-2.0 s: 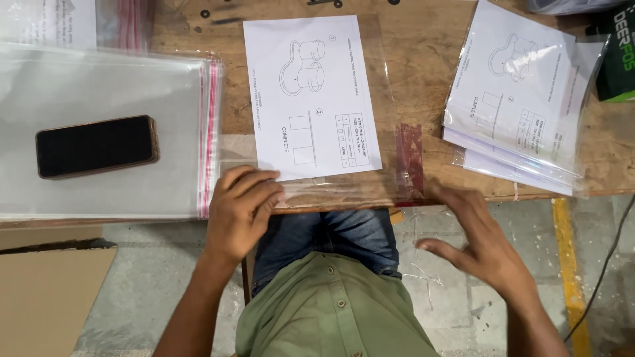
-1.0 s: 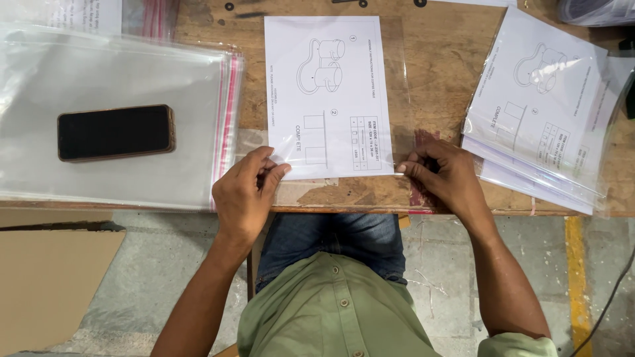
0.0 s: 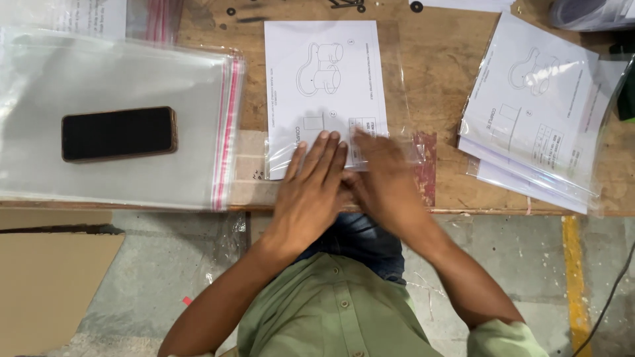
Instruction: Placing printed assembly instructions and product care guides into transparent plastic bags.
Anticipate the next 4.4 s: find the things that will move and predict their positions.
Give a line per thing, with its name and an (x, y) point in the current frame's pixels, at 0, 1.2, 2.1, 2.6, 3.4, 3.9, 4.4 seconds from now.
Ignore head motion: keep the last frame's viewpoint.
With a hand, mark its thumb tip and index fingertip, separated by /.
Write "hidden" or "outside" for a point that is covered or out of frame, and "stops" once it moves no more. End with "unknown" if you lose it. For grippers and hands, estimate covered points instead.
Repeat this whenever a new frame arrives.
assembly instruction sheet in clear bag: (327, 99) (547, 91) (534, 91) stops
LUMZ care guide in clear bag: hidden hidden hidden outside (316, 69) (350, 87) (333, 81)
left hand: (335, 191)/(333, 148) (266, 167)/(284, 136) (282, 174)/(286, 155) (282, 181)/(284, 165) (245, 190)/(230, 148) (304, 193)/(304, 174) (304, 203)/(306, 187)
right hand: (359, 171)/(369, 140) outside (452, 113)/(460, 55) outside (339, 197)/(324, 180) (339, 196)/(325, 170) (339, 187)/(322, 167)

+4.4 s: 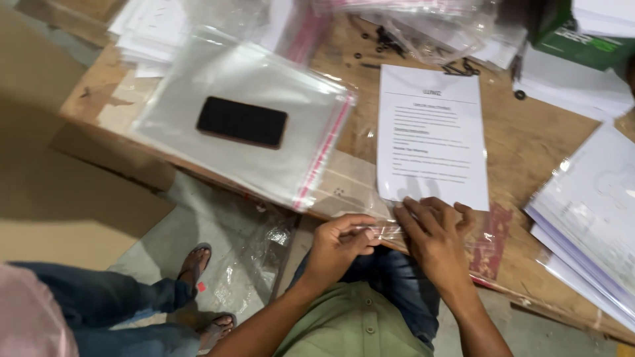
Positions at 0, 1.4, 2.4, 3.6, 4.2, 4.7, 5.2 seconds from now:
LUMZ care guide in clear bag: (432, 139) (431, 138) (427, 147) stops
left hand: (369, 233)/(374, 220) (356, 222)/(344, 187) (351, 215)/(343, 188) (371, 205)/(365, 181) (363, 201)/(349, 167) (350, 193)/(344, 161) (439, 244)/(434, 191)
right hand: (405, 230)/(397, 207) (363, 242)/(368, 229) unknown

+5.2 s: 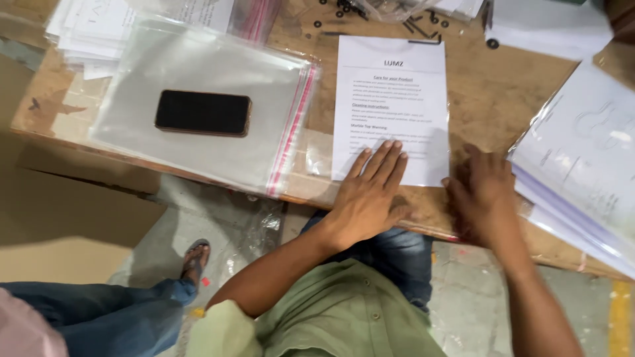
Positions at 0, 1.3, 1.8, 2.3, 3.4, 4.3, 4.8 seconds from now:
LUMZ care guide in clear bag: (391, 111) (468, 94) outside (605, 148) stops
left hand: (415, 212)/(403, 157) (305, 162)/(320, 142) (345, 186)/(350, 163) (339, 184)/(341, 162) (337, 186)/(336, 163) (331, 183)/(332, 161) (335, 182)/(329, 160)
right hand: (445, 182)/(461, 149) (543, 138)/(527, 104) outside (570, 209)/(620, 161) outside outside (389, 41)/(379, 37)

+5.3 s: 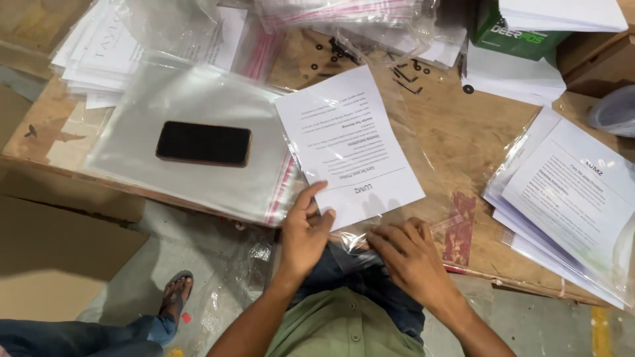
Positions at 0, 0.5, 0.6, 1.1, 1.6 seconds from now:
LUMZ care guide in clear bag: (349, 147) (345, 145) (347, 140) (351, 132) (341, 136)
left hand: (333, 217)/(321, 185) (330, 204)/(319, 181) (331, 205)/(313, 174) (320, 219)/(304, 192) (314, 223)/(292, 197)
right hand: (382, 261)/(371, 232) (378, 239)/(369, 219) (373, 230)/(368, 207) (343, 241)/(339, 227) (337, 249)/(332, 232)

